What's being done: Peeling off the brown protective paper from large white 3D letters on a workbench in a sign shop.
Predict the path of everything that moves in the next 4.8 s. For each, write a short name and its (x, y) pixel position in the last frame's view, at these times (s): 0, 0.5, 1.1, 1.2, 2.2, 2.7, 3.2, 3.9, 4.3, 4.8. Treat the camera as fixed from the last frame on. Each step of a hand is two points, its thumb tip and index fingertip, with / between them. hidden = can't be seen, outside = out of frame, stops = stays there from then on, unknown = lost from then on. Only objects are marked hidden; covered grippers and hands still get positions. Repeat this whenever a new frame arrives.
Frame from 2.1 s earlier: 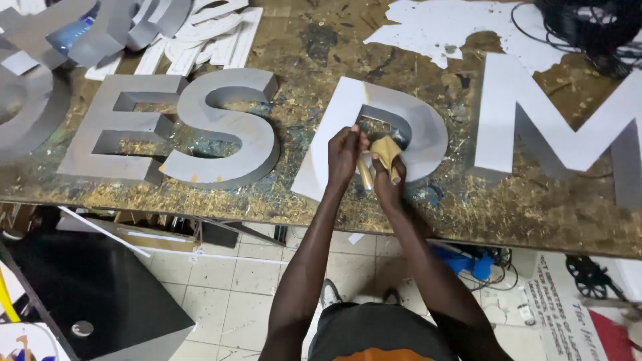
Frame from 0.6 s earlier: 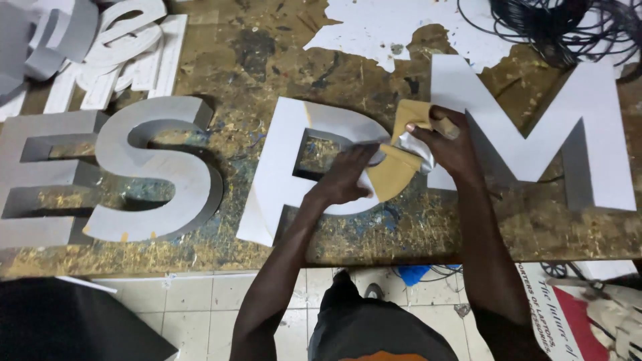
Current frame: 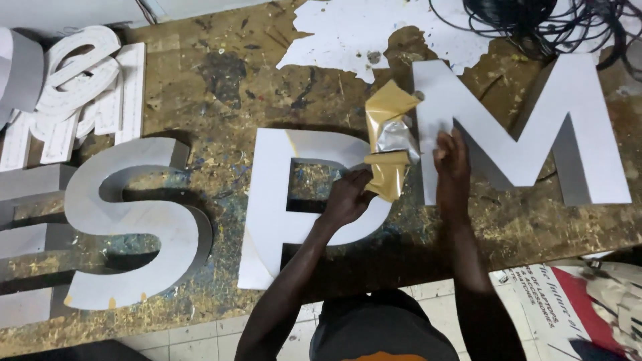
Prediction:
large white 3D letter P: (306, 199) (309, 197) (310, 202) (310, 202) (307, 208) (312, 206) (314, 204) (310, 199) (305, 220) (298, 210)
large brown protective paper piece: (389, 138) (359, 118) (328, 149) (325, 150) (308, 151) (299, 154) (255, 145) (142, 182) (189, 207) (263, 176)
left hand: (377, 192)/(377, 177) (366, 162)/(353, 168) (333, 158)/(334, 159) (326, 158)/(328, 159) (363, 163)/(352, 152) (335, 132)/(336, 129) (270, 130)/(271, 129) (108, 180)/(113, 154) (237, 163)/(223, 153) (268, 181)/(251, 168)
right hand: (438, 151)/(456, 131) (363, 210)/(358, 196) (362, 212)/(361, 194) (361, 212)/(361, 194) (364, 178)/(363, 173) (351, 170)/(354, 149) (339, 169)/(334, 152) (324, 174)/(320, 150) (304, 163)/(277, 137) (298, 157)/(304, 143)

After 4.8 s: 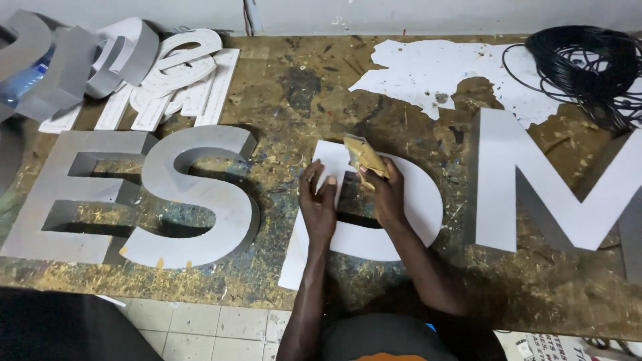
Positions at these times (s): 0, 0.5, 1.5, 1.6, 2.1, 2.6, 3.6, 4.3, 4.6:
large brown protective paper piece: (365, 158) (331, 201) (417, 102) (414, 48) stops
left hand: (332, 181)/(320, 165) (307, 188)/(320, 182) (303, 213)/(303, 201) (305, 214)/(302, 205) (298, 219)/(300, 215) (304, 215)/(302, 213) (290, 222)/(299, 220) (294, 223)/(298, 222) (296, 224)/(300, 223)
right hand: (360, 167)/(367, 157) (331, 210)/(343, 167) (385, 135)/(419, 101) (363, 156)/(374, 134) (344, 186)/(343, 163) (345, 178)/(346, 157) (321, 220)/(329, 187) (348, 173)/(348, 168) (350, 175)/(352, 169)

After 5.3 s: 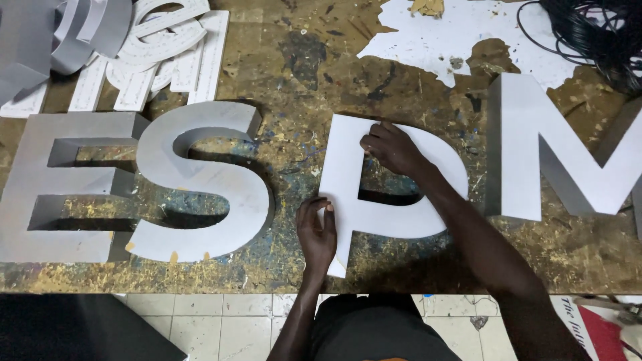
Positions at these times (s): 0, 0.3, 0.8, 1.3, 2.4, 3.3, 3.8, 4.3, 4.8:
left hand: (328, 206)/(331, 206) (329, 205)/(332, 205) (328, 201)/(331, 200) (325, 199)/(327, 198) (291, 205)/(308, 200) (317, 232)/(320, 224) (317, 232)/(320, 228) (311, 234)/(318, 228) (293, 243)/(294, 225)
right hand: (366, 148)/(362, 144) (370, 147)/(363, 144) (379, 154)/(375, 146) (379, 159)/(375, 156) (337, 187)/(345, 154) (361, 160)/(356, 148) (365, 174)/(356, 150) (340, 176)/(348, 149) (325, 220)/(318, 212)

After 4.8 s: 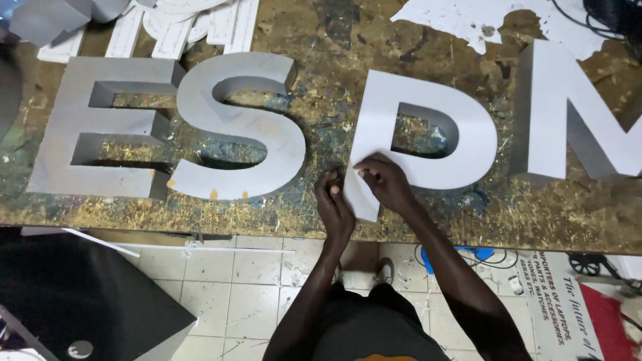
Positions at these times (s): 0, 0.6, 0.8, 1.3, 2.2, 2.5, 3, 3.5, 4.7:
small brown protective paper scrap: (359, 199) (359, 199) (359, 199) (359, 199) (355, 191) (352, 195) (354, 210) (359, 225) (324, 186)
left hand: (331, 188)/(330, 173) (333, 186)/(335, 174) (333, 187)/(336, 175) (334, 188)/(335, 176) (349, 171)/(351, 174) (348, 181)/(352, 181) (344, 209)/(351, 211) (343, 199)/(348, 201) (319, 178)/(326, 163)
right hand: (360, 171)/(353, 164) (354, 159)/(350, 159) (353, 163)/(347, 162) (354, 161)/(348, 159) (358, 169)/(350, 162) (358, 173)/(348, 168) (360, 174)/(349, 172) (363, 172)/(353, 171) (326, 209)/(328, 174)

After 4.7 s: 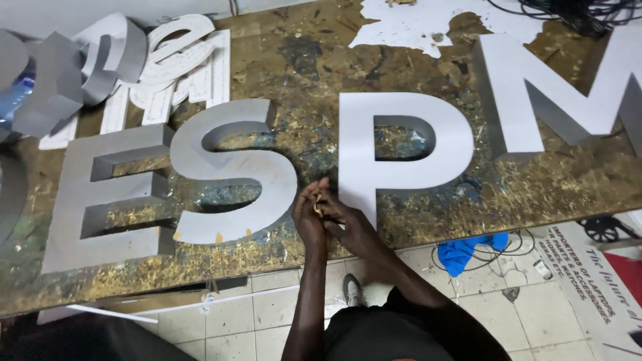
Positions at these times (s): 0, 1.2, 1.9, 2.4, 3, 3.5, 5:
left hand: (313, 198)/(316, 183) (187, 199)/(183, 194) (190, 223)/(176, 213) (191, 229)/(178, 214) (191, 228)/(178, 212) (189, 229)/(169, 215) (183, 235)/(164, 211)
right hand: (325, 225)/(319, 192) (258, 189)/(249, 189) (181, 205)/(184, 201) (187, 210)/(183, 206) (192, 213)/(184, 207) (200, 219)/(186, 205) (197, 210)/(182, 203)

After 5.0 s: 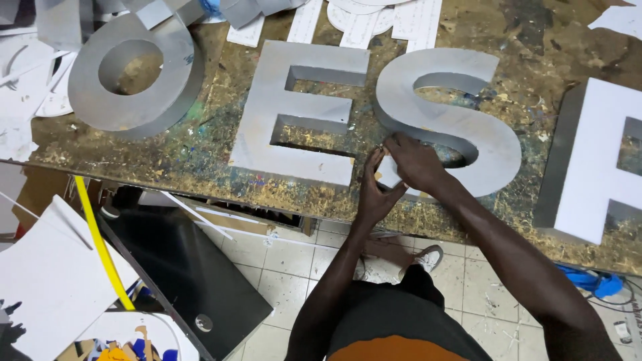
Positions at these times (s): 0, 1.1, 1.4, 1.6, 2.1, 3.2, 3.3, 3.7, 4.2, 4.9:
right hand: (401, 160)/(387, 147) (402, 161)/(402, 165) (425, 160)/(420, 163) (458, 157)/(454, 159) (531, 146)/(528, 141) (385, 167)/(379, 156) (386, 171)/(381, 162) (386, 170)/(382, 158) (382, 164)/(381, 162) (388, 164)/(386, 157)

